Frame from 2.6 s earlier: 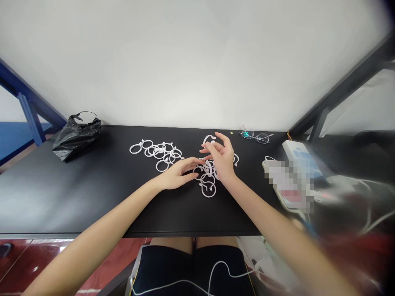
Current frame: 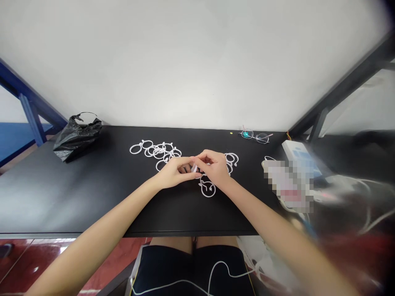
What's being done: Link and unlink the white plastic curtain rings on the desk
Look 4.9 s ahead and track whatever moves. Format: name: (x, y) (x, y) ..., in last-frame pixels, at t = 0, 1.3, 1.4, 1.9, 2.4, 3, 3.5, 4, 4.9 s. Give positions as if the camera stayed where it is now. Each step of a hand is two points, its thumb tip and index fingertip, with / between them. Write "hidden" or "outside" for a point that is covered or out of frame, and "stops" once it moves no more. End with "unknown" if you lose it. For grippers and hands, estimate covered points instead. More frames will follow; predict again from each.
white plastic curtain ring: hidden (196, 171) (196, 171) (196, 171) (196, 171) (197, 170) (203, 161) (195, 158) (185, 151)
left hand: (201, 176)/(198, 170) (179, 156)/(174, 148) (177, 157)/(172, 149) (177, 157)/(173, 149) (179, 158)/(176, 155) (179, 158)/(175, 150) (182, 155)/(182, 150) (194, 163)/(194, 153) (181, 143)/(180, 154)
right hand: (192, 158)/(195, 165) (186, 168)/(188, 163) (186, 172)/(188, 167) (187, 174)/(188, 169) (189, 171)/(189, 167) (192, 168)/(187, 169) (201, 157)/(192, 158) (199, 153)/(194, 154) (191, 160)/(189, 159)

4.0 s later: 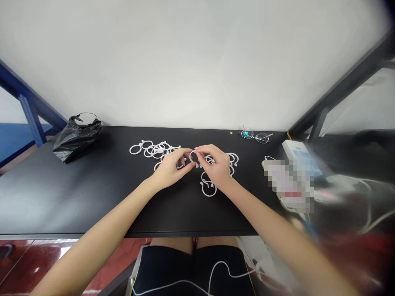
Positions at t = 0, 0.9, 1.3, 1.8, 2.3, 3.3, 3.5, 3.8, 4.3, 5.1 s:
white plastic curtain ring: (195, 158) (185, 151) (185, 151) (183, 152) (184, 155) hidden hidden hidden hidden hidden
white plastic curtain ring: hidden hidden hidden hidden hidden (204, 160) (204, 160) (205, 159) (210, 147) hidden
left hand: (194, 163)/(195, 153) (181, 143)/(180, 155) (189, 153)/(191, 146) (191, 157)/(190, 150) (193, 161)/(190, 154) (174, 155)/(169, 148) (174, 155)/(170, 148) (176, 152)/(172, 145) (186, 156)/(187, 152) (197, 168)/(203, 157)
right hand: (199, 153)/(195, 154) (192, 160)/(189, 159) (194, 156)/(192, 155) (192, 157)/(192, 157) (193, 156)/(189, 153) (199, 160)/(197, 158) (200, 160)/(197, 159) (204, 160)/(196, 158) (211, 148)/(200, 149) (199, 158)/(191, 159)

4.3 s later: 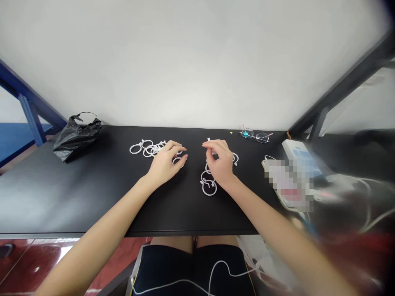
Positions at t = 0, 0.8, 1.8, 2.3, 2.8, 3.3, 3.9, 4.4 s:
white plastic curtain ring: (210, 146) hidden (198, 159) (194, 159) (194, 157) (202, 152) (208, 148) (212, 153)
left hand: (186, 156)/(187, 152) (197, 167)/(203, 156) (203, 172)/(199, 173) (202, 169)/(200, 174) (200, 167)/(201, 173) (201, 171)/(204, 159) (200, 174)/(205, 165) (201, 175)/(207, 167)
right hand: (211, 148)/(200, 148) (199, 157)/(191, 159) (205, 150)/(200, 149) (201, 153)/(195, 154) (199, 154)/(195, 153) (208, 147)/(203, 147) (214, 143)/(208, 142) (211, 148)/(205, 148)

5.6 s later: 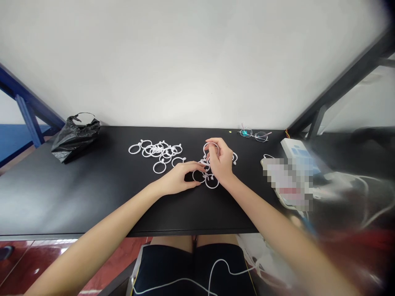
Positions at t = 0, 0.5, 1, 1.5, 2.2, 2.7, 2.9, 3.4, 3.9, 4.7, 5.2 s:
white plastic curtain ring: (211, 150) (211, 150) (210, 150) (202, 158) (198, 163) (192, 162) (187, 157) stops
left hand: (200, 183)/(208, 173) (199, 181)/(206, 174) (200, 178)/(205, 170) (199, 169)/(198, 157) (198, 171)/(202, 155) (193, 168)/(194, 157) (192, 161)/(189, 159) (195, 161)/(193, 154) (193, 160)/(197, 155) stops
right hand: (211, 145)/(206, 144) (210, 144)/(206, 143) (209, 145)/(205, 143) (202, 153)/(197, 152) (196, 160)/(193, 160) (194, 159)/(191, 157) (194, 157)/(191, 155) (196, 154)/(191, 153) (195, 153)/(193, 153) (194, 152)/(196, 155) (194, 151)/(196, 156)

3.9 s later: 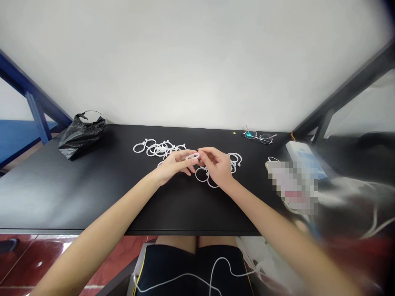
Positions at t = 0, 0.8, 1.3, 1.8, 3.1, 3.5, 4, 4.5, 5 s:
white plastic curtain ring: (202, 174) (202, 174) (202, 174) (202, 174) (200, 173) (203, 165) (199, 157) (200, 158) (197, 153)
left hand: (199, 160)/(202, 155) (198, 160)/(202, 155) (199, 158)/(202, 157) (183, 153)/(178, 145) (182, 164)/(190, 156) (183, 162)/(187, 161) (185, 161)/(185, 162) (189, 160)/(192, 156) (190, 158)/(192, 159)
right hand: (201, 153)/(198, 154) (200, 152)/(201, 156) (199, 152)/(201, 157) (197, 162)/(198, 160) (202, 168)/(199, 169) (204, 160)/(200, 163) (201, 154)/(201, 158) (198, 156)/(199, 160) (197, 157)/(194, 156)

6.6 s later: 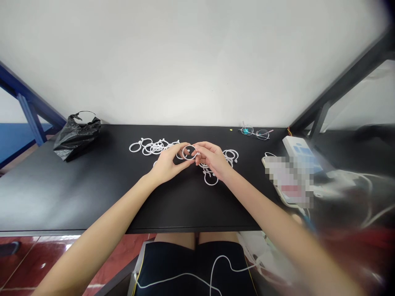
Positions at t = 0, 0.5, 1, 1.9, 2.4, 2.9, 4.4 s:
left hand: (193, 160)/(191, 147) (192, 158)/(190, 150) (192, 154)/(194, 154) (191, 154)/(193, 154) (190, 153)/(188, 149) (180, 155)/(177, 146) (184, 153)/(184, 146)
right hand: (194, 146)/(194, 147) (193, 150)/(194, 148) (193, 150)/(192, 151) (192, 150)/(192, 151) (190, 154)/(190, 147) (192, 164)/(191, 161) (202, 152)/(194, 152)

